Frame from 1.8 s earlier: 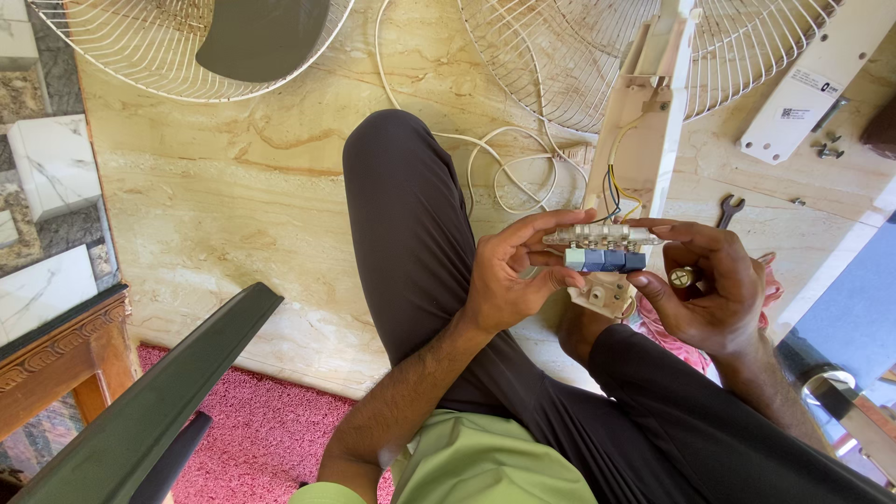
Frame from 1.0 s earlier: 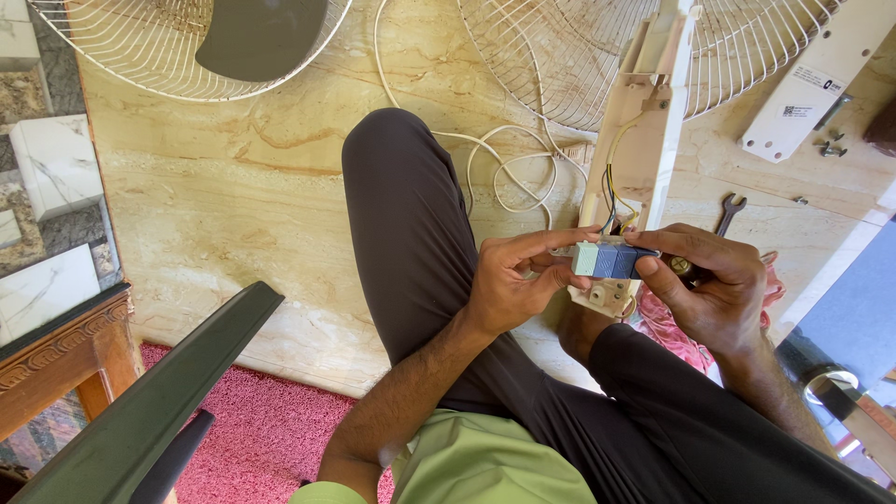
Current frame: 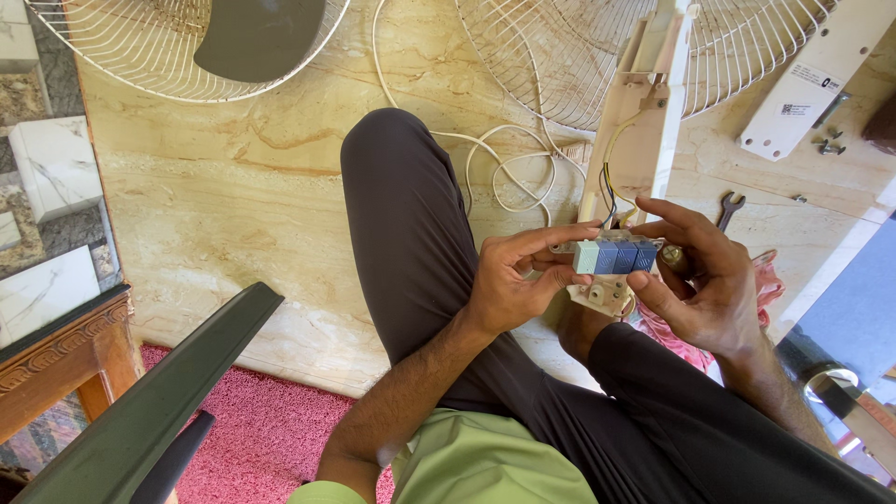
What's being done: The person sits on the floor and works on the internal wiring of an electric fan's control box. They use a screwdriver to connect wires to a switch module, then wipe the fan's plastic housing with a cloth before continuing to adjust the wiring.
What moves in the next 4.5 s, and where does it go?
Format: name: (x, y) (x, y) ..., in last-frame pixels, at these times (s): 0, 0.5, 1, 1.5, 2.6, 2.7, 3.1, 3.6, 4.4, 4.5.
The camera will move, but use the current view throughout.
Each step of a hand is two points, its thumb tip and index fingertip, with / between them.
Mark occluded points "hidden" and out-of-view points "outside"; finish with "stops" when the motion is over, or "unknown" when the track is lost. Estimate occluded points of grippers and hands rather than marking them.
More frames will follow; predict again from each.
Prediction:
left hand: (583, 270)/(594, 230) (590, 273)/(594, 215) (593, 280)/(594, 214) (581, 264)/(584, 205) (593, 277)/(591, 204) (595, 286)/(596, 211) (588, 266)/(589, 201) (582, 267)/(582, 198) (590, 273)/(585, 207) (591, 271)/(584, 208)
right hand: (634, 276)/(650, 201) (634, 271)/(655, 200) (638, 263)/(685, 201) (666, 257)/(692, 198) (620, 262)/(681, 185) (623, 258)/(686, 183) (649, 257)/(695, 179) (667, 254)/(700, 187) (607, 279)/(675, 223) (606, 276)/(672, 225)

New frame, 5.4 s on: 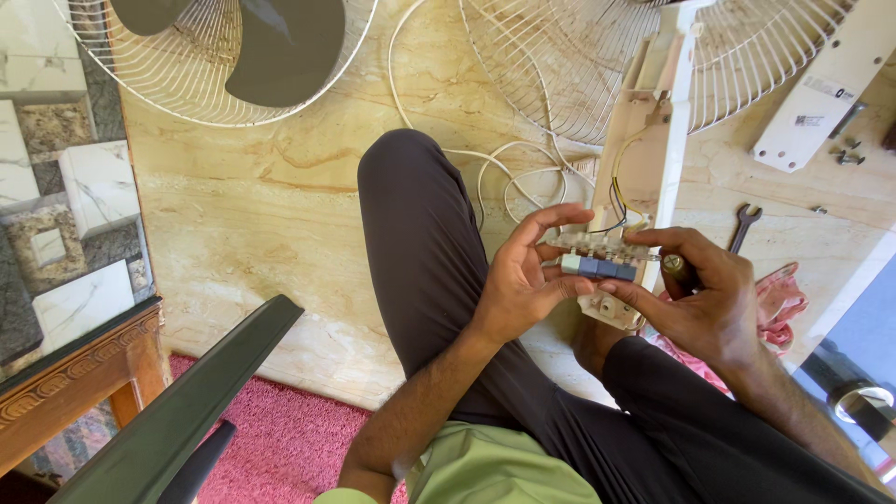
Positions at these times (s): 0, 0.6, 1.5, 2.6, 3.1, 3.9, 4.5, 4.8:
switch module with blue push buttons: (601, 258) (608, 226) (595, 187) (582, 174) (579, 174) (574, 173) (591, 178) (612, 190)
yellow-handled screwdriver: (676, 267) (694, 246) (726, 200) (692, 241) (668, 258) (645, 254) (763, 261) (742, 228)
left hand: (592, 291)/(579, 210) (597, 259)/(594, 205) (571, 203)/(591, 186) (537, 170)/(580, 179) (535, 168)/(577, 186) (529, 164)/(569, 183) (551, 182)/(584, 173) (587, 229)/(594, 170)
right hand: (614, 287)/(635, 234) (642, 246)/(662, 199) (726, 160)/(692, 170) (700, 264)/(716, 236) (661, 264)/(681, 246) (651, 262)/(658, 251) (764, 244)/(759, 233) (694, 208)/(697, 194)

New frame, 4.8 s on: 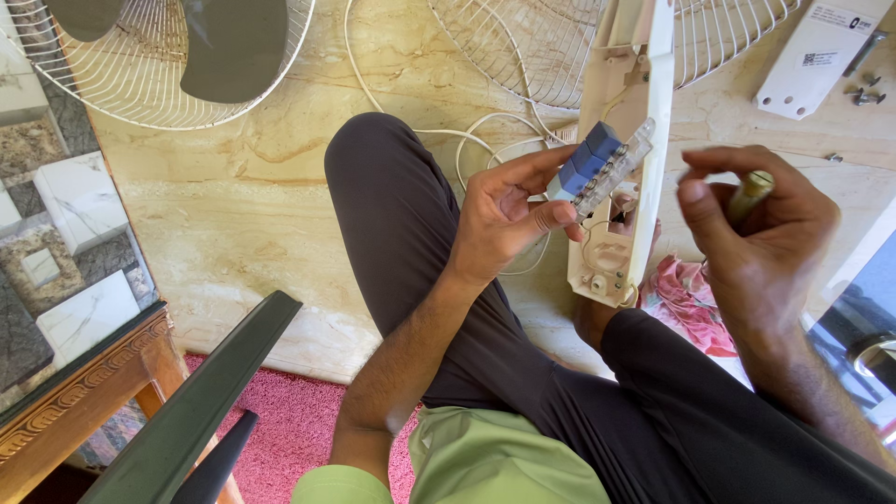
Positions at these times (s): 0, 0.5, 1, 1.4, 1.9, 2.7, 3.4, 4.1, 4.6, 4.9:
switch module with blue push buttons: (599, 168) (611, 185) (607, 176) (612, 183) (646, 246) (593, 249) (582, 241) stops
yellow-handled screwdriver: (746, 199) (713, 189) (713, 179) (721, 176) (740, 212) (696, 223) (729, 230) (716, 221) (681, 244) (683, 242)
left hand: (573, 213)/(579, 147) (588, 235)/(593, 172) (571, 211)/(584, 162) (587, 237)/(590, 168) (631, 294)/(652, 252) (570, 283)/(567, 246) (578, 263)/(577, 226) (575, 255)/(586, 232) stops
right hand: (691, 180)/(695, 163) (649, 184)/(660, 158) (664, 172)/(667, 145) (683, 167)/(669, 152) (701, 209)/(681, 200) (646, 241)/(650, 228) (705, 197)/(661, 208) (660, 237)/(655, 213) (624, 275)/(632, 212) (623, 281)/(630, 215)

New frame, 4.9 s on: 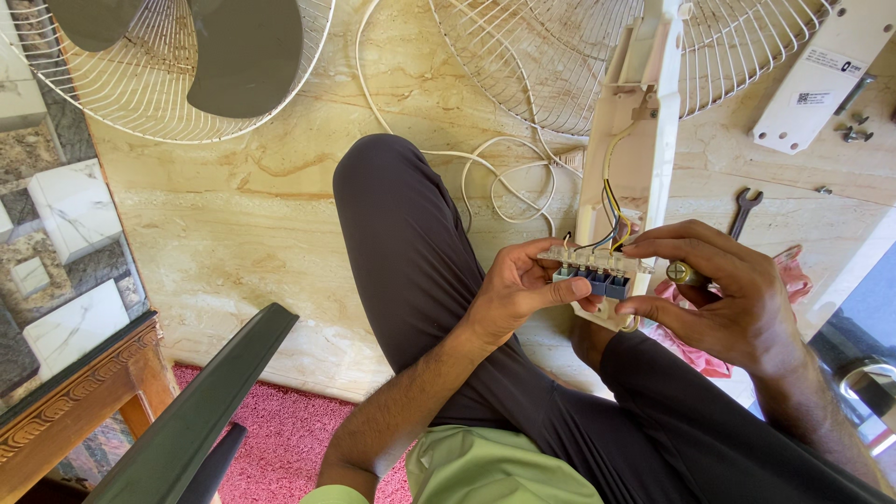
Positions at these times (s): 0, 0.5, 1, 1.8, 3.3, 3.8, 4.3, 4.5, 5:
switch module with blue push buttons: (591, 272) (579, 264) (550, 249) (555, 244) (542, 235) (525, 219) (519, 233) stops
yellow-handled screwdriver: (686, 276) (718, 247) (704, 238) (712, 232) (618, 249) (623, 236) (623, 228) (626, 230) (633, 227)
white plastic fan control housing: (627, 174) (627, 174) (631, 176) (640, 190) (591, 216) stops
thin wire with black connector: hidden hidden (624, 241) (624, 241) (600, 254) stops
left hand: (582, 286)/(592, 260) (551, 263)/(572, 261) (512, 218)/(571, 243) (539, 212)/(544, 222) (530, 207)/(548, 189) (561, 234)/(538, 186) (572, 266)/(508, 185) stops
right hand: (626, 311)/(634, 246) (668, 246)/(670, 218) (638, 266)/(692, 196) (661, 259)/(690, 200) (602, 272)/(598, 251) (597, 259)/(599, 240) (596, 261)/(594, 242) (599, 262)/(593, 240) (607, 256)/(597, 243)

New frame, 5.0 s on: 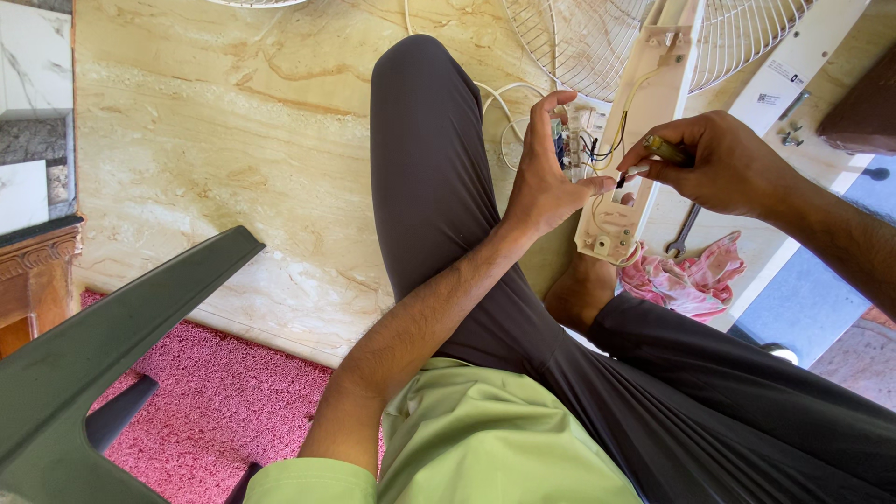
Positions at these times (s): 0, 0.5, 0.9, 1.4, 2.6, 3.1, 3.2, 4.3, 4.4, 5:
switch module with blue push buttons: (568, 146) (566, 155) (584, 161) hidden hidden hidden hidden hidden hidden hidden
yellow-handled screwdriver: (666, 150) (668, 147) (665, 148) (673, 139) (719, 189) (685, 164) (681, 160) (669, 161) stops
left hand: (615, 182)/(572, 94) (606, 179)/(561, 104) (628, 177)/(621, 130) (639, 173)/(634, 151) (611, 156)/(624, 129) (618, 164)/(622, 148) (620, 165)/(623, 149) (619, 158)/(625, 149) (620, 157)/(625, 148) (623, 161)/(629, 155)
right hand: (640, 176)/(628, 169) (636, 179)/(630, 167) (631, 175)/(628, 164) (636, 160)/(652, 173) (705, 164)/(696, 186) (641, 196)/(654, 159) (634, 196)/(654, 150) (635, 182)/(645, 149) (630, 185)/(643, 147) (632, 186)/(652, 146)

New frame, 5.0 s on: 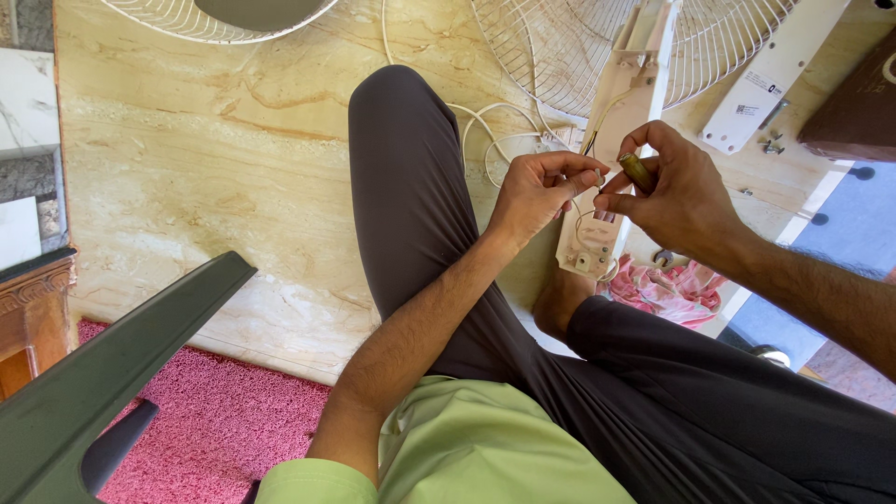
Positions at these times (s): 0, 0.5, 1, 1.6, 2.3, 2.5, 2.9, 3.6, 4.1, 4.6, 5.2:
yellow-handled screwdriver: (637, 174) (637, 179) (687, 161) (678, 174) (686, 183) (683, 185) (678, 182) (675, 179) (677, 179) stops
thin wire with black connector: (599, 190) (600, 190) (585, 190) (577, 189) (595, 191) stops
left hand: (597, 176)/(603, 170) (597, 178)/(602, 172) (586, 172)/(584, 171) (572, 165)/(576, 161) (596, 128)/(591, 103) (613, 128)/(590, 70) (600, 132)/(599, 54) (602, 119)/(585, 49) (604, 104)/(603, 101) (605, 104)/(617, 85) (617, 109)/(617, 95)
right hand: (606, 201)/(624, 162) (605, 202)/(626, 160) (646, 159)/(663, 144) (640, 174)/(657, 166) (650, 184)/(662, 178) (645, 185)/(664, 173) (637, 183)/(663, 162) (626, 191)/(665, 159) (629, 193)/(663, 160) (633, 194)/(664, 161) (644, 194)/(666, 161)

